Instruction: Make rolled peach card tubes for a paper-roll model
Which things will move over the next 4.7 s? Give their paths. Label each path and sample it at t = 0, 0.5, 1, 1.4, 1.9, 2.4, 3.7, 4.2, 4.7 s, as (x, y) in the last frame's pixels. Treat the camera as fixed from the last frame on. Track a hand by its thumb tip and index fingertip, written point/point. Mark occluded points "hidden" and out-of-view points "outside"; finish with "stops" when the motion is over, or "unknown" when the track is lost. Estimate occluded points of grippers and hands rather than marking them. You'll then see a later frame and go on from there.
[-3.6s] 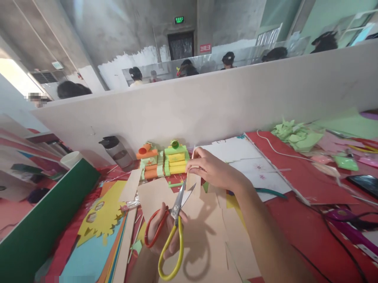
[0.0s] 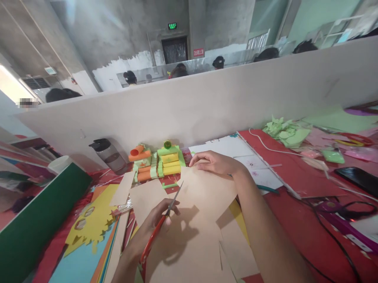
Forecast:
red and yellow handled scissors: (168, 212) (157, 209) (157, 209) (162, 207) (169, 207) (170, 207) (167, 206) stops
peach card square: (213, 193) (201, 188) (167, 162) (168, 158) (157, 153) (163, 149) (154, 160) stops
left hand: (173, 217)/(180, 206) (154, 204)/(169, 202) (149, 206)/(169, 200) (167, 201)/(173, 200) (178, 211)/(176, 202) (179, 212)/(177, 204) (176, 207)/(175, 204) (174, 204)/(173, 203) (174, 203)/(174, 205)
right hand: (196, 167)/(191, 167) (200, 171)/(194, 174) (188, 161)/(192, 165) (184, 152)/(184, 150) (172, 159)/(179, 142) (175, 155)/(177, 150) (168, 164)/(168, 158) stops

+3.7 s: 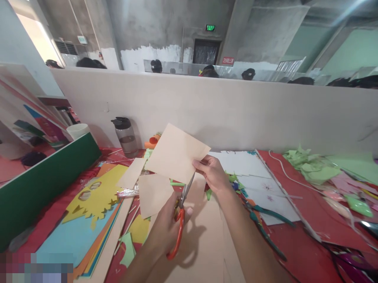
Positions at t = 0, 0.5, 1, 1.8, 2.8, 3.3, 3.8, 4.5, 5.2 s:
red and yellow handled scissors: (181, 206) (181, 205) (181, 204) (180, 205) (180, 207) (183, 212) (183, 213) (186, 217) (187, 215)
peach card square: (177, 154) (177, 154) (177, 155) (175, 156) (185, 160) (199, 169) (205, 175) (201, 172) (202, 172)
left hand: (191, 209)/(188, 205) (190, 206)/(186, 205) (190, 205)/(187, 206) (196, 219)/(188, 201) (190, 215)/(186, 208) (188, 222)/(189, 211) (187, 222)/(187, 209) (194, 230)/(195, 217) (201, 229)/(195, 220)
right hand: (192, 162)/(191, 157) (192, 163)/(192, 158) (191, 163)/(191, 158) (189, 163)/(188, 157) (205, 168)/(201, 157) (222, 178)/(218, 172) (220, 180)/(216, 174) (216, 175)/(212, 175) (216, 174)/(213, 175)

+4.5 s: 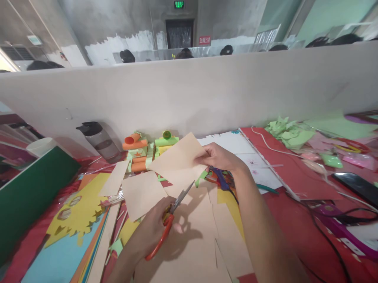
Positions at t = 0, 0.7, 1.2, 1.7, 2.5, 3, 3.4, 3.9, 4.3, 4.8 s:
peach card square: (180, 164) (183, 163) (181, 162) (181, 161) (177, 165) (176, 163) (174, 164) (168, 169) stops
left hand: (179, 222)/(181, 208) (182, 221)/(180, 211) (182, 221)/(181, 215) (180, 218)/(180, 213) (185, 226)/(181, 213) (184, 220)/(179, 212) (185, 227)/(179, 213) (182, 226)/(179, 211) (179, 221)/(179, 212) (187, 232)/(178, 213)
right hand: (194, 163)/(192, 164) (195, 161)/(194, 163) (194, 162)/(193, 162) (194, 161)/(193, 162) (189, 165)/(187, 165) (190, 162)/(186, 162) (190, 163)/(186, 163) (185, 167)/(182, 169) stops

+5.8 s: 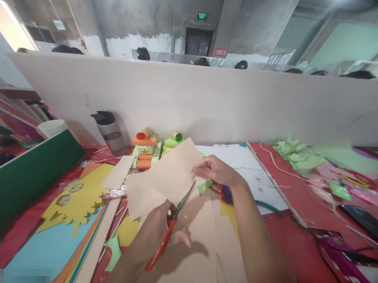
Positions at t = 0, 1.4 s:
right hand: (194, 171)/(194, 179) (190, 177)/(202, 179)

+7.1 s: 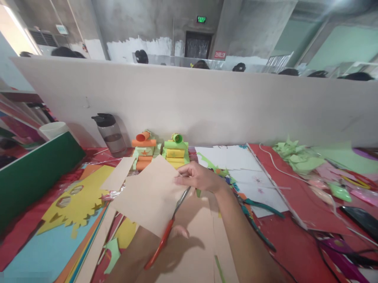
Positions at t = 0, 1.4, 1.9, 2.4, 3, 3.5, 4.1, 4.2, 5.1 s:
peach card square: (151, 195) (147, 199) (146, 201) (167, 164) (176, 151) (165, 191) (143, 179) (141, 179) (154, 170)
narrow peach card offcut: hidden hidden hidden (196, 184) (198, 180) (195, 204) (212, 190) (213, 199) hidden
right hand: (174, 182)/(174, 187) (170, 186)/(169, 188) (170, 187)/(176, 189) (186, 160)/(183, 164) (197, 151)/(189, 150) (186, 182)/(180, 176) (188, 181)/(185, 180) (195, 193)/(191, 190) (170, 165)/(170, 167)

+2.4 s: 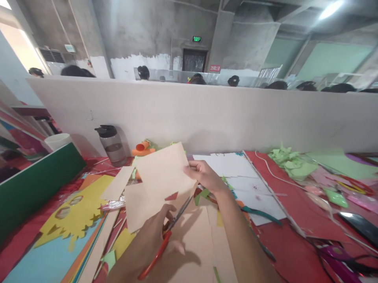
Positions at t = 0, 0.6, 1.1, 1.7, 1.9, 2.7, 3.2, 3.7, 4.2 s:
red and yellow handled scissors: (170, 228) (176, 226) (175, 234) (175, 234) (175, 234) (175, 234) (173, 235) (164, 215) hidden
peach card square: (165, 172) (173, 160) (163, 199) (142, 188) (140, 188) (152, 179) (197, 157) (201, 203) (199, 206)
narrow peach card offcut: (193, 191) (194, 188) (192, 211) (209, 198) (210, 207) hidden hidden hidden hidden
large peach card sheet: (188, 255) (188, 255) (188, 255) (188, 255) (188, 255) (188, 255) (188, 255) outside outside
left hand: (175, 229)/(177, 218) (170, 232)/(177, 233) (142, 197)/(153, 189) (134, 192)/(136, 187) (132, 192)/(132, 186) (150, 194)/(153, 192) (166, 245)/(169, 229) (155, 227)/(160, 210) (176, 204)/(176, 195)
right hand: (183, 168)/(180, 173) (193, 159)/(186, 158) (183, 189)/(177, 184) (185, 189)/(182, 188) (192, 201)/(188, 197) (168, 173)/(168, 176) (210, 153)/(211, 162) (217, 193)/(204, 192) (213, 189)/(211, 199)

